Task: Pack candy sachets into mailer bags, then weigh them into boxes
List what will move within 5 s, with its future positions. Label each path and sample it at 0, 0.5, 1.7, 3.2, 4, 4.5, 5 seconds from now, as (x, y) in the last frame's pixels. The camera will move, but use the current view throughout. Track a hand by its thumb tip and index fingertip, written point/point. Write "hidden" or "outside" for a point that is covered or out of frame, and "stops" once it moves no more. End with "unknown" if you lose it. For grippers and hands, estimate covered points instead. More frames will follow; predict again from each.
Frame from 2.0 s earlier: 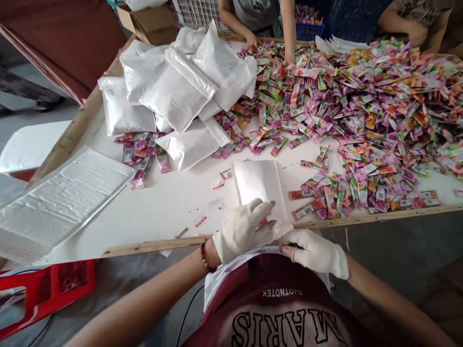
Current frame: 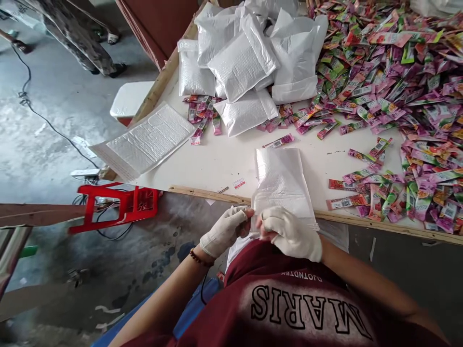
white bubble mailer: (284, 188) (273, 192) (249, 74) (192, 26) stops
left hand: (254, 212)/(248, 224) (238, 210)/(246, 204) (245, 34)/(254, 56) (291, 145)/(285, 126) (306, 143)/(304, 143) (299, 129)/(295, 125) (268, 137)/(265, 136)
right hand: (267, 234)/(265, 240) (339, 231)/(325, 221) (323, 173)/(318, 156) (359, 165)/(371, 143) (331, 143)/(322, 142) (351, 159)/(340, 154) (426, 241)/(408, 233)

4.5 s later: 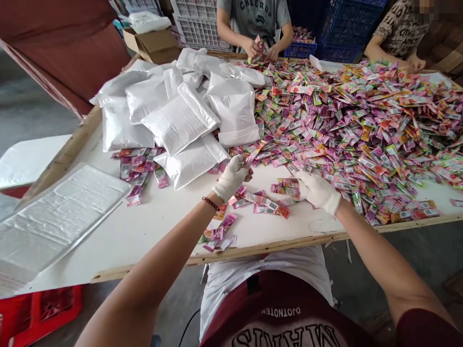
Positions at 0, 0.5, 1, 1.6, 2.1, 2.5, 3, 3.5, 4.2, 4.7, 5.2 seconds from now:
bunch of candy sachets: hidden hidden hidden (232, 201) (226, 203) (236, 181) (191, 213) (192, 211) (281, 204) (242, 191) (232, 189)
left hand: (251, 169)/(247, 166) (223, 182)/(221, 180) (223, 194)/(226, 193) (233, 208)/(224, 208) (229, 209)/(222, 212) (230, 186)/(236, 183) (195, 225)/(189, 219) (193, 219)/(188, 217) (274, 214)/(277, 210) (252, 188)/(249, 187) (246, 187)/(240, 193)
right hand: (303, 186)/(294, 182) (376, 243)/(364, 238) (278, 203)/(279, 200) (245, 199)/(246, 194) (263, 190)/(263, 188) (256, 203)/(244, 197) (271, 204)/(273, 194) (287, 207)/(285, 203) (296, 195)/(291, 187) (315, 159)/(316, 155) (288, 203)/(285, 197)

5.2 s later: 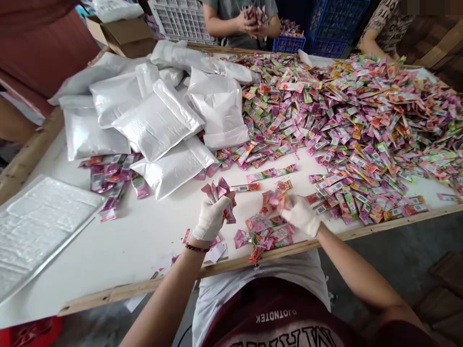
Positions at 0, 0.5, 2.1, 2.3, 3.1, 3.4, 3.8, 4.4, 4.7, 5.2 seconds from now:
bunch of candy sachets: (221, 198) (261, 208) hidden hidden (299, 203) (282, 207) (247, 214) (261, 191) (257, 188) (245, 183)
left hand: (235, 195)/(230, 201) (261, 214)/(258, 214) unknown
right hand: (282, 207)/(279, 201) (280, 190)/(279, 185) (297, 203)/(297, 199) (293, 205)/(293, 201) (355, 197)/(362, 198) (348, 201)/(350, 199) (341, 199)/(336, 189) (335, 205)/(336, 200) (320, 204)/(325, 210) (248, 191)/(250, 185)

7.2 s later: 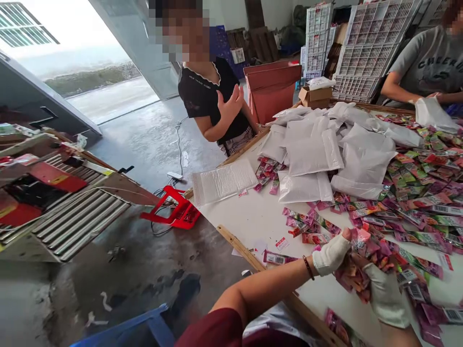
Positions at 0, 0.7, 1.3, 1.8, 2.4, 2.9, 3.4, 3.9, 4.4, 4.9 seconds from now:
white bubble mailer: (225, 181) (224, 181) (298, 231) (309, 230) (299, 226) (301, 225) (303, 218) (322, 218) (338, 231) (411, 270)
bunch of candy sachets: hidden hidden (418, 278) (391, 287) (321, 263) (327, 269) (333, 276) (380, 274) (433, 287) outside

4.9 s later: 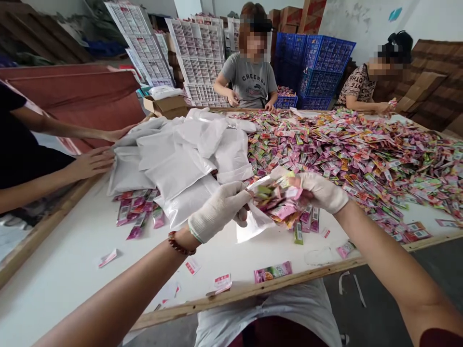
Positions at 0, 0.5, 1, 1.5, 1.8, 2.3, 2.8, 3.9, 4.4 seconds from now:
white bubble mailer: (250, 210) (264, 208) (261, 238) (274, 258) (272, 257) (280, 259) (285, 253) (276, 255) (273, 250)
bunch of candy sachets: (281, 198) (275, 205) hidden hidden hidden hidden hidden hidden hidden
mailer adhesive backing strip: hidden hidden hidden hidden (310, 288) (304, 298) outside hidden hidden
left hand: (255, 195)/(248, 203) (253, 192)/(249, 199) (288, 252)/(282, 255) (297, 262)/(293, 252) (292, 264)/(293, 247) (293, 251)/(296, 240) (283, 315)/(291, 285) (249, 304)/(251, 309) (255, 268)/(250, 256)
right hand: (283, 181)/(291, 191) (294, 203)/(309, 219) (300, 264)/(300, 281) unknown

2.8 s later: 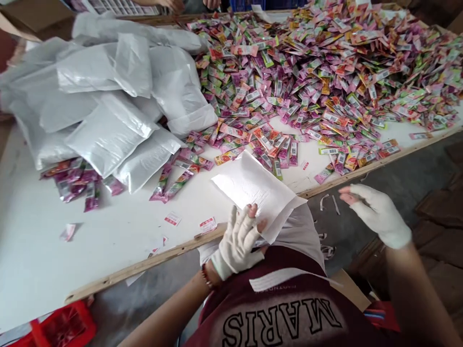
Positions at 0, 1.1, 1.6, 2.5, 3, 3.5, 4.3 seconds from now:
white bubble mailer: (257, 193) (249, 196) (246, 192) hidden hidden hidden hidden
left hand: (261, 239)/(264, 218) (227, 240)/(230, 243) (227, 211)/(224, 202) (247, 163)/(236, 147) (247, 172)/(243, 156) unknown
right hand: (345, 199)/(340, 194) (285, 214)/(280, 217) (274, 207)/(267, 187) (264, 149)/(265, 137) unknown

